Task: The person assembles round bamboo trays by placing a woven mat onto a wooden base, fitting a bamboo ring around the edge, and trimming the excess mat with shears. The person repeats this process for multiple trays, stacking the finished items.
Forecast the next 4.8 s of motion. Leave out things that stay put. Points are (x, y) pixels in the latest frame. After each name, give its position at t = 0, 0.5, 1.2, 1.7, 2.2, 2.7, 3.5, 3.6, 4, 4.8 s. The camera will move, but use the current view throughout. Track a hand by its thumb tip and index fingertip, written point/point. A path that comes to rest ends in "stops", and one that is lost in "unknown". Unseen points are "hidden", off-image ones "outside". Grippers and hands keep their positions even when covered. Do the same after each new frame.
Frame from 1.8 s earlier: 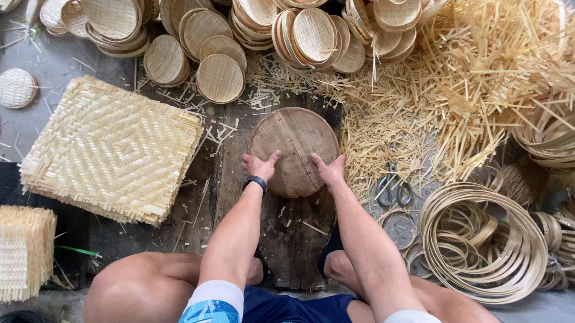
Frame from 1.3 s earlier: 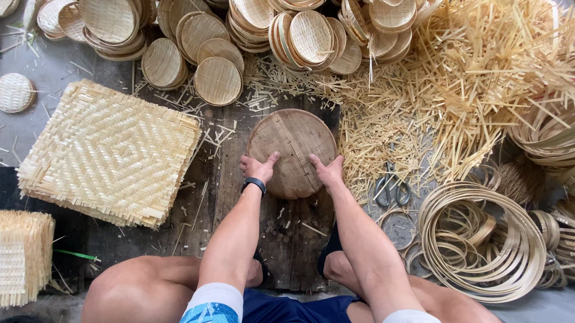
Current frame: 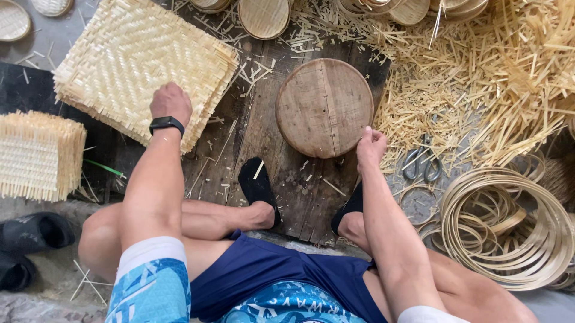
square woven bamboo mat: (146, 68) (135, 52) (135, 53) (110, 17) outside (327, 102) (320, 113) (319, 111) (333, 109) (350, 114)
left hand: (186, 94)/(179, 96) (198, 98)/(190, 98) (187, 86)/(181, 87) (89, 29)/(89, 37) outside (255, 80)/(260, 85) (275, 116)/(268, 114) (275, 117)/(266, 114) (290, 124)/(287, 123) (322, 152)/(320, 154)
right hand: (368, 128)/(371, 133) (368, 130)/(370, 134) (366, 133)/(364, 138) (364, 134)/(363, 137) (367, 109)/(371, 107) (364, 121)/(365, 121) (356, 129)/(368, 129) (351, 126)/(374, 115) (314, 140)/(324, 115) (312, 150)/(323, 126)

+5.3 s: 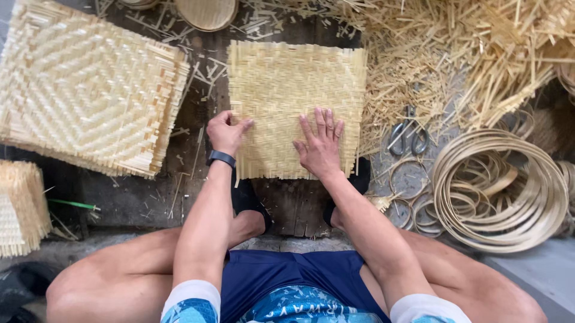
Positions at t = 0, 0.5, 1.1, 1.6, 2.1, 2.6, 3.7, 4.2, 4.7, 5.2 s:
square woven bamboo mat: (296, 109) (297, 113) (313, 108) (317, 104) (310, 102) stops
thin bamboo ring: hidden hidden hidden hidden (485, 195) outside (417, 265) (411, 235) (369, 144) (335, 104)
left hand: (251, 118)/(238, 119) (252, 122)/(241, 118) (255, 116)/(245, 109) (247, 106)/(213, 89) (219, 105)/(185, 93) (427, 153)/(435, 130) (370, 126)/(345, 183) (364, 123)/(373, 157) (266, 74)/(285, 96) (234, 81)/(251, 92)
right hand: (295, 141)/(302, 114) (310, 131)/(324, 110) (350, 117)/(358, 109) (465, 161)/(492, 172) (545, 212)/(544, 207) outside (387, 208)/(395, 197) (395, 167)/(416, 152) (499, 120)/(459, 118) (424, 109)/(421, 99)

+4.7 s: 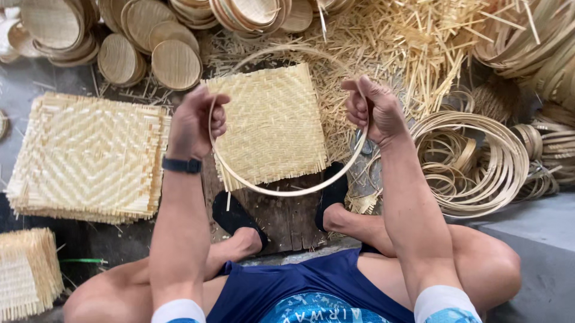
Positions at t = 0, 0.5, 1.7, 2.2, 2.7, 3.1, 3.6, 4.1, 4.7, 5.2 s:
thin bamboo ring: (289, 120) (268, 108) (263, 126) (262, 127) (261, 127) (264, 124) (265, 137) (267, 135) (264, 120) (262, 128)
left hand: (203, 90)/(220, 101) (192, 110)/(205, 114) (217, 136)/(213, 136) (219, 135)/(215, 135) (250, 81)/(252, 84) (253, 86)/(255, 79) (252, 87)/(248, 99) (254, 89)/(250, 95) (254, 81)/(255, 83) (256, 83)/(255, 87)
right hand: (365, 77)/(345, 87) (334, 95)/(331, 90) (308, 120)/(309, 115) (310, 124)/(311, 119) (305, 127)/(304, 115) (255, 180)/(251, 148) (260, 113)/(261, 114) (262, 89)/(264, 89) (261, 135)/(254, 114) (254, 178)/(248, 157)

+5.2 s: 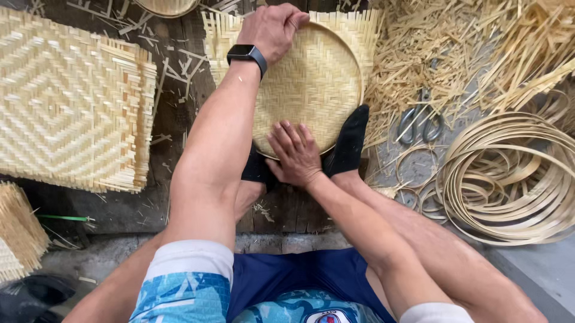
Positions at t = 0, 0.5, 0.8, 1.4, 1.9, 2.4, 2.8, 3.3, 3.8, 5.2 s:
round wooden base: hidden hidden hidden hidden hidden hidden hidden hidden (303, 72) (313, 107)
square woven bamboo mat: (295, 87) (290, 95) (290, 95) (290, 95) (290, 95) (290, 95) (290, 95) (290, 95) (302, 69) (312, 100)
thin bamboo ring: (296, 91) (295, 90) (295, 92) (295, 94) (294, 98) (297, 99) (280, 111) (280, 111) (303, 69) (313, 107)
left hand: (304, 10)/(300, 13) (305, 13)/(294, 26) (301, 10)/(294, 20) (298, 13)/(289, 11) (223, 61)/(236, 82) (225, 56)/(235, 73) (190, 65)/(173, 64) (204, 75)/(203, 77) (192, 68)/(218, 60) (295, 105)/(275, 74)
right hand: (273, 157)/(269, 132) (307, 63)/(312, 43) (318, 18)/(319, 36) (338, 9)/(338, 10) (244, 36)/(269, 33) (252, 27)/(279, 29) (407, 92)/(410, 87) (408, 162)/(410, 151) (409, 74)/(383, 76) (401, 105)/(405, 102)

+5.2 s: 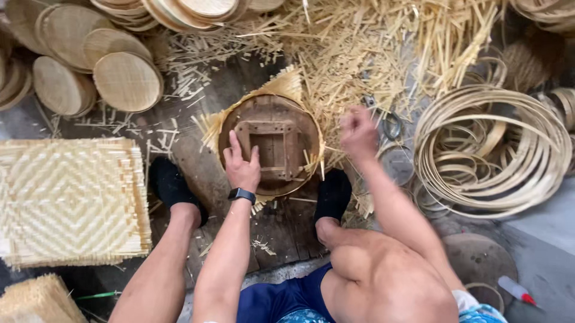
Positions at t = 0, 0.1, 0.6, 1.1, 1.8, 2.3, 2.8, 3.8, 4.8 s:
round wooden base: (270, 145) (270, 145) (270, 146) (268, 149) (269, 148) (271, 148) (267, 150) (266, 153) (265, 157)
square woven bamboo mat: (268, 141) (267, 141) (269, 142) (266, 145) (267, 146) (270, 147) (266, 150) (265, 152) (264, 156)
thin bamboo ring: (270, 145) (270, 145) (270, 146) (268, 149) (269, 148) (271, 148) (267, 150) (266, 153) (265, 157)
metal shears: (384, 118) (384, 118) (383, 142) (385, 91) (334, 136) (340, 127) (332, 123) (327, 120) (302, 119)
left hand: (256, 149)/(230, 131) (255, 149)/(229, 131) (255, 149)/(230, 130) (282, 154)/(252, 132) (299, 164)/(283, 130) (295, 174)/(291, 137) (282, 184)/(295, 149) (299, 173)/(273, 142) (282, 194)/(280, 155)
right hand: (344, 119)/(349, 117) (371, 124)/(383, 115) (387, 164)/(390, 157) (384, 108)/(387, 107) (340, 146)/(355, 142) (344, 130)/(356, 128) (339, 130)/(353, 122) (335, 123)/(342, 111) (319, 125)/(330, 109)

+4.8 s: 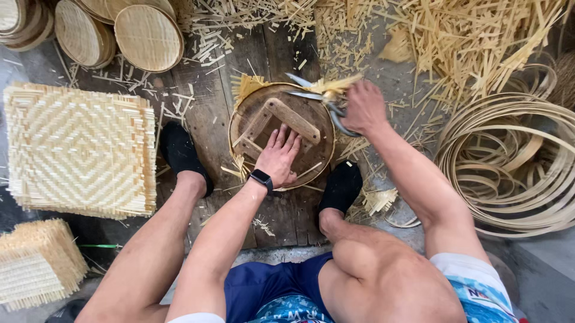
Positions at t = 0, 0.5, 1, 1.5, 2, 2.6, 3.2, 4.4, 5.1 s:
left hand: (293, 176)/(297, 136) (314, 137)/(272, 111) (306, 153)/(284, 112) (302, 165)/(297, 120) (289, 171)/(301, 130) (318, 148)/(289, 123) (312, 158)/(286, 125) (297, 181)/(299, 143) (272, 183)/(291, 153)
right hand: (343, 110)/(358, 94) (335, 114)/(350, 98) (334, 108)/(348, 101) (340, 110)/(350, 100) (339, 105)/(352, 103) (346, 108)/(352, 98) (341, 126)/(359, 111) (340, 107)/(354, 98) (349, 116)/(357, 97)

